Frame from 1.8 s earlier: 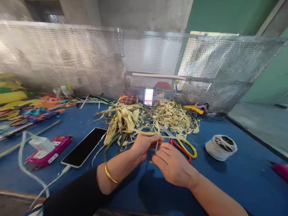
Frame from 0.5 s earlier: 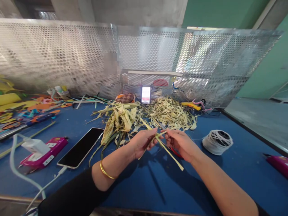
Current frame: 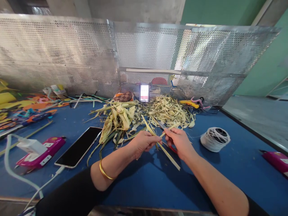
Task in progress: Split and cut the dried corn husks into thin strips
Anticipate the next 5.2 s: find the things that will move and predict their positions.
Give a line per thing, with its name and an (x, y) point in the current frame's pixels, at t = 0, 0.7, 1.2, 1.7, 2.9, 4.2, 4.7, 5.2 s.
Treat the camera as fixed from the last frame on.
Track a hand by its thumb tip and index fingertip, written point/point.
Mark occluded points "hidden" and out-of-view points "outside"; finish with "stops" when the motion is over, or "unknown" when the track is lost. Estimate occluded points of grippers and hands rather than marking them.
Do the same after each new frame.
crossed corn husk strips: (159, 140) (163, 146) (163, 151) (158, 138) (156, 134) (158, 137) (158, 136) (162, 127)
left hand: (165, 138)/(161, 145) (168, 144)/(159, 153) (166, 152)/(164, 159) (159, 127)/(159, 144) (159, 134)/(158, 135) (162, 131)/(161, 140) (161, 134)/(161, 139) (143, 119)/(146, 124)
right hand: (163, 127)/(165, 137) (161, 132)/(165, 138) (159, 133)/(165, 140) (165, 135)/(164, 136) (156, 144)/(156, 150) (164, 129)/(162, 134) (160, 131)/(160, 134) (170, 128)/(167, 129)

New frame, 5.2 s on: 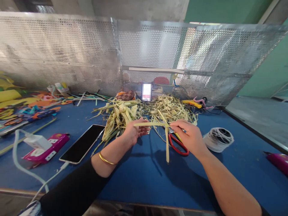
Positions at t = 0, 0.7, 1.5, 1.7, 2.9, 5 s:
crossed corn husk strips: (165, 125) (160, 127) (160, 134) (156, 129) (164, 150) (160, 134)
left hand: (145, 118)/(149, 122) (159, 128)/(158, 128) (163, 131)/(163, 137) (158, 124)/(160, 129) (169, 151)/(169, 158) (163, 130)/(165, 134)
right hand: (172, 127)/(169, 128) (169, 130)/(167, 127) (159, 135)/(157, 136) (167, 126)/(164, 134) (161, 132)/(161, 135) (162, 131)/(165, 135)

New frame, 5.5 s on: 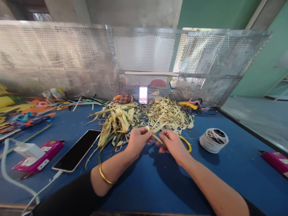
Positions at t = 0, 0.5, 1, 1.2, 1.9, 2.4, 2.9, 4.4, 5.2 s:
crossed corn husk strips: (152, 133) (155, 136) (159, 138) (153, 133) (151, 133) (155, 135) (156, 141) (157, 139) (152, 138)
left hand: (155, 132)/(155, 135) (159, 138)/(158, 139) (165, 142)/(161, 145) (157, 132)/(156, 135) (154, 132)/(149, 132) (158, 136)/(151, 135) (159, 142)/(155, 142) (161, 141)/(160, 147) (159, 136)/(156, 140)
right hand: (159, 134)/(160, 137) (160, 135)/(156, 137) (161, 133)/(163, 139) (166, 130)/(165, 130) (162, 129)/(159, 131) (159, 134)/(161, 140) (158, 136)/(157, 135) (163, 133)/(162, 135) (154, 145)/(150, 146)

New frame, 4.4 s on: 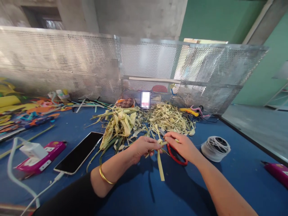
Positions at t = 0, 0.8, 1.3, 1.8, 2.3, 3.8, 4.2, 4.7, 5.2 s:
crossed corn husk strips: (159, 144) (155, 143) (155, 140) (157, 139) (160, 146) (165, 154) (161, 152) (156, 141) (156, 141)
left hand: (163, 147)/(162, 152) (161, 141)/(158, 145) (159, 139)/(157, 142) (159, 140)/(159, 138) (166, 143)/(162, 149) (170, 151)/(170, 160) (168, 148)/(164, 155) (161, 138)/(156, 145) (161, 138)/(155, 146)
right hand: (165, 138)/(164, 141) (156, 150)/(152, 151) (153, 157)/(149, 155) (168, 135)/(165, 138) (162, 137)/(165, 145) (165, 135)/(163, 140) (164, 142)/(167, 151) (163, 143)/(165, 145) (160, 145)/(164, 153)

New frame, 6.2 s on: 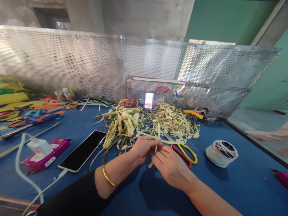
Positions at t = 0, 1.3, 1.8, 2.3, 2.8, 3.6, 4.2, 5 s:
crossed corn husk strips: (158, 140) (164, 150) (165, 157) (160, 143) (159, 142) (157, 140) (158, 141) (155, 136)
left hand: (163, 141)/(161, 144) (170, 148)/(167, 156) (170, 155)/(163, 165) (163, 136)/(166, 147) (161, 139)/(159, 144) (160, 136)/(158, 141) (159, 138)/(161, 140) (155, 134)/(157, 134)
right hand: (156, 160)/(154, 164) (176, 133)/(175, 132) (163, 143)/(167, 151) (177, 133)/(174, 136) (164, 147)/(168, 154) (164, 144)/(165, 150) (164, 143)/(164, 144) (168, 135)/(164, 135)

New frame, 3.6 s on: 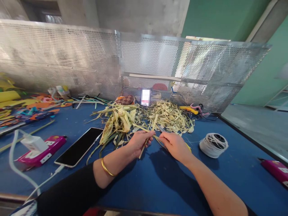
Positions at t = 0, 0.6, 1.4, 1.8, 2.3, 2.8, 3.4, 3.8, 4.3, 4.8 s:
crossed corn husk strips: (153, 135) (154, 136) (150, 131) (154, 128) (152, 131) (153, 135) (158, 148) (154, 139) (156, 137) (157, 137)
left hand: (156, 131)/(153, 136) (155, 133)/(156, 135) (150, 129)/(153, 129) (153, 134)/(155, 128) (155, 132)/(154, 130) (157, 134)/(157, 134) (162, 147)/(161, 153) (158, 139)/(159, 144) (154, 137)/(158, 138) (160, 140)/(161, 139)
right hand: (160, 138)/(160, 144) (160, 137)/(159, 139) (163, 130)/(160, 130) (158, 144)/(153, 139) (160, 145)/(154, 143) (158, 151)/(149, 149) (161, 133)/(162, 140) (161, 138)/(158, 139) (159, 139)/(157, 142) (151, 151)/(149, 153)

